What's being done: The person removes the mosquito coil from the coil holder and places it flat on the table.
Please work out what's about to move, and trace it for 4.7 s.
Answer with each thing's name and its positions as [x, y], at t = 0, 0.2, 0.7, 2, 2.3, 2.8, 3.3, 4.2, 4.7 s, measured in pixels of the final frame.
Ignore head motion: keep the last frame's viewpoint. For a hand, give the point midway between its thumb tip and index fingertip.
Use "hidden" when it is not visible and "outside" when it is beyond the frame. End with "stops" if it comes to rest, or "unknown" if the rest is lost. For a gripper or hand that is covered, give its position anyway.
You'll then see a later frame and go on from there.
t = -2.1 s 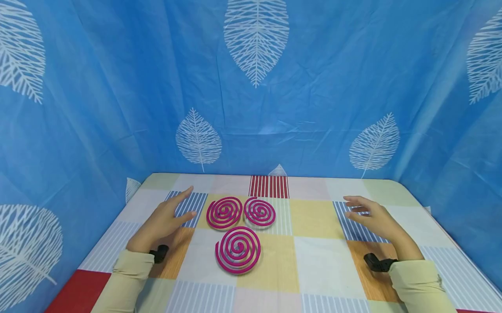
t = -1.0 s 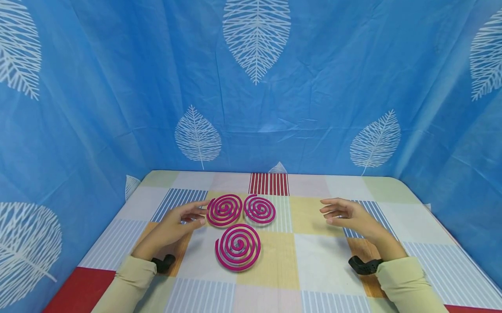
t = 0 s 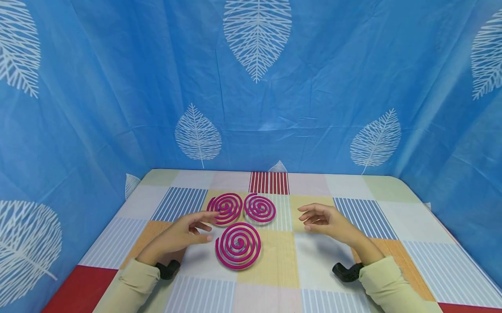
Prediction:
pink spiral mosquito coil: [238, 245] [238, 245] [238, 245] [238, 245] [238, 245] [238, 244] [239, 244] [242, 236] [247, 232]
left hand: [217, 227] [219, 228] [220, 231] [221, 239] [222, 240] [224, 241] [225, 242] [226, 236] [231, 233]
right hand: [304, 219] [300, 220] [291, 223] [266, 233] [263, 235] [260, 236] [257, 238] [261, 232] [264, 227]

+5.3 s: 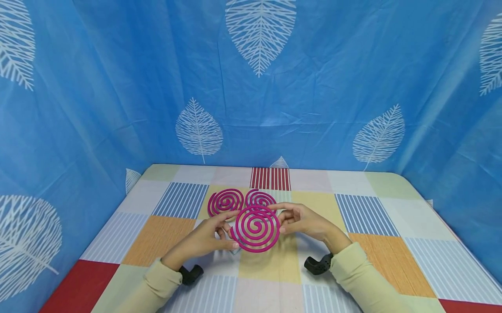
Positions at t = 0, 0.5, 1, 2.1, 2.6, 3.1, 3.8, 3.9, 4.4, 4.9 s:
pink spiral mosquito coil: [256, 228] [262, 223] [270, 218] [290, 210] [298, 207] [306, 204] [315, 200] [315, 200] [317, 202] [315, 207]
left hand: [240, 229] [246, 225] [255, 222] [276, 214] [285, 211] [293, 208] [303, 203] [303, 203] [304, 206] [303, 210]
right hand: [274, 221] [283, 216] [291, 213] [307, 209] [315, 206] [324, 203] [333, 201] [334, 201] [335, 204] [333, 207]

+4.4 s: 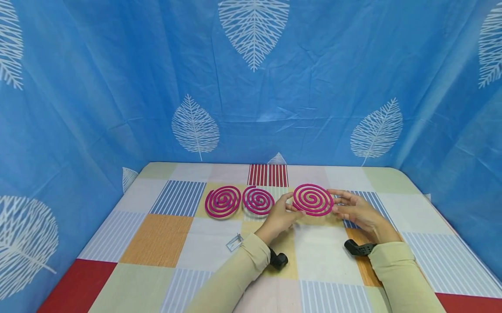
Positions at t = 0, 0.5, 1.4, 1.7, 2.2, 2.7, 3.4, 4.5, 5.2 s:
left hand: [301, 203] [300, 207] [299, 210] [298, 211] [298, 211] [301, 206] [305, 196] [273, 192] [248, 188]
right hand: [332, 200] [330, 203] [330, 205] [330, 205] [331, 205] [329, 199] [325, 192] [300, 196] [289, 196]

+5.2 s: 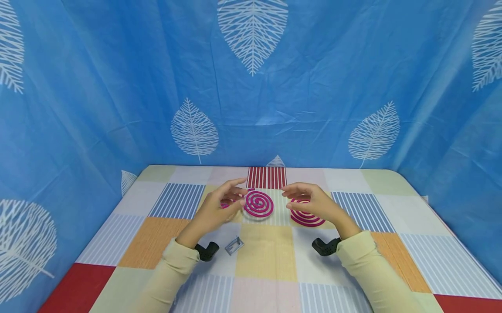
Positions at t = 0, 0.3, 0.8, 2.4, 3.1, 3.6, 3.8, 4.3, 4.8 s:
pink spiral mosquito coil: [225, 203] [225, 203] [225, 203] [225, 203] [225, 203] [221, 204] [221, 203] [220, 201] [218, 192]
left hand: [247, 191] [233, 189] [217, 186] [202, 204] [203, 209] [206, 211] [207, 212] [205, 207] [204, 194]
right hand: [287, 198] [281, 198] [274, 197] [247, 195] [241, 197] [239, 201] [239, 202] [239, 199] [238, 193]

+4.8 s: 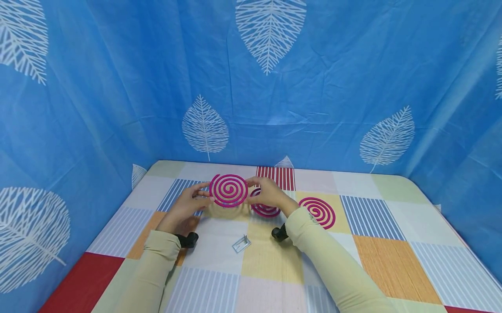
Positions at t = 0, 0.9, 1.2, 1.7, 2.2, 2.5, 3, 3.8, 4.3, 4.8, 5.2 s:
pink spiral mosquito coil: [228, 190] [232, 183] [234, 182] [240, 184] [246, 185] [252, 187] [262, 194] [279, 201] [290, 202] [302, 203] [309, 204]
left hand: [214, 192] [215, 183] [217, 181] [223, 181] [229, 183] [235, 185] [245, 191] [263, 200] [276, 203] [287, 201] [294, 202]
right hand: [247, 192] [251, 183] [253, 182] [260, 183] [266, 184] [271, 186] [280, 193] [297, 200] [307, 202] [319, 200] [327, 198]

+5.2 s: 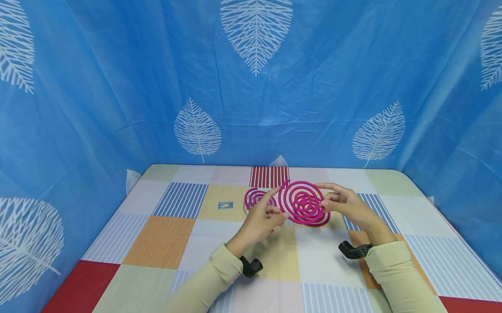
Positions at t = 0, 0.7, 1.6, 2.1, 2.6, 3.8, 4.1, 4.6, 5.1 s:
pink spiral mosquito coil: [302, 202] [315, 204] [329, 205] [337, 207] [342, 208] [350, 210] stops
left hand: [287, 200] [300, 202] [314, 206] [322, 209] [327, 210] [335, 211] stops
right hand: [320, 195] [333, 201] [347, 203] [355, 204] [360, 206] [369, 210] stops

